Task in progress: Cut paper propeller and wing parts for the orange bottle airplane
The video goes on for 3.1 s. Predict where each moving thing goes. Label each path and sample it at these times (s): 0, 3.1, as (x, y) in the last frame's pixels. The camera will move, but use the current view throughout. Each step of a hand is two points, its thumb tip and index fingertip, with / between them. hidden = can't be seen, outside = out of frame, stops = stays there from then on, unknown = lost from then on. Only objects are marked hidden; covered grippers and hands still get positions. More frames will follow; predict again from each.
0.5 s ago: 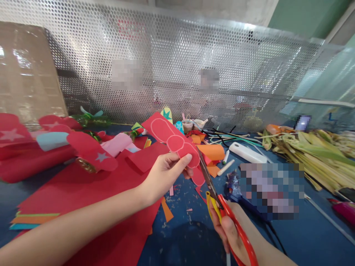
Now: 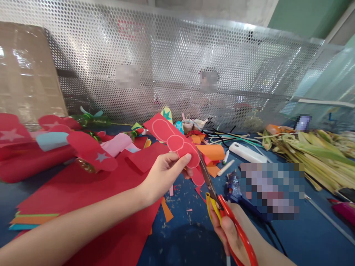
red paper with white propeller outline: (175, 143) (187, 153)
left hand: (193, 156)/(193, 171) (202, 170)/(201, 179)

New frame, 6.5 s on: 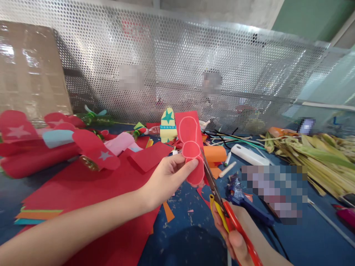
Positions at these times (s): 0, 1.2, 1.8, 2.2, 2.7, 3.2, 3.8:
left hand: (204, 161)/(202, 176) (198, 159)/(196, 174) (196, 157)/(195, 175) (195, 157)/(193, 173) (197, 154)/(195, 171) (195, 153)/(194, 170) (192, 151)/(191, 156)

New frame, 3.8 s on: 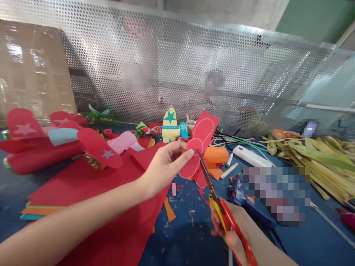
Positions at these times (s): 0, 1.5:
red paper with white propeller outline: (196, 146) (208, 162)
scissors with red and yellow handles: (218, 202) (223, 207)
left hand: (195, 151)/(194, 156) (205, 168)/(199, 174)
right hand: (234, 237)/(224, 227) (208, 222)/(202, 211)

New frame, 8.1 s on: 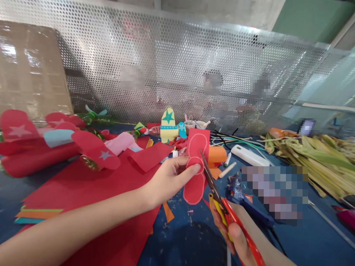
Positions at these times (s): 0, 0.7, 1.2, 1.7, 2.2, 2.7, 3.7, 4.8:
left hand: (204, 167)/(203, 177) (203, 166)/(203, 179) (203, 167)/(203, 179) (202, 166)/(202, 179) (202, 167)/(202, 179) (203, 167)/(202, 179) (202, 165)/(201, 174) (200, 161)/(197, 173)

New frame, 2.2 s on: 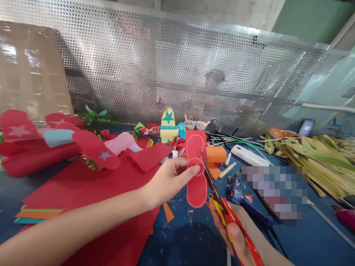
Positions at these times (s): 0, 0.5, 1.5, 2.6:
left hand: (202, 167)/(202, 179) (203, 167)/(202, 179) (202, 165)/(201, 174) (200, 161)/(197, 173)

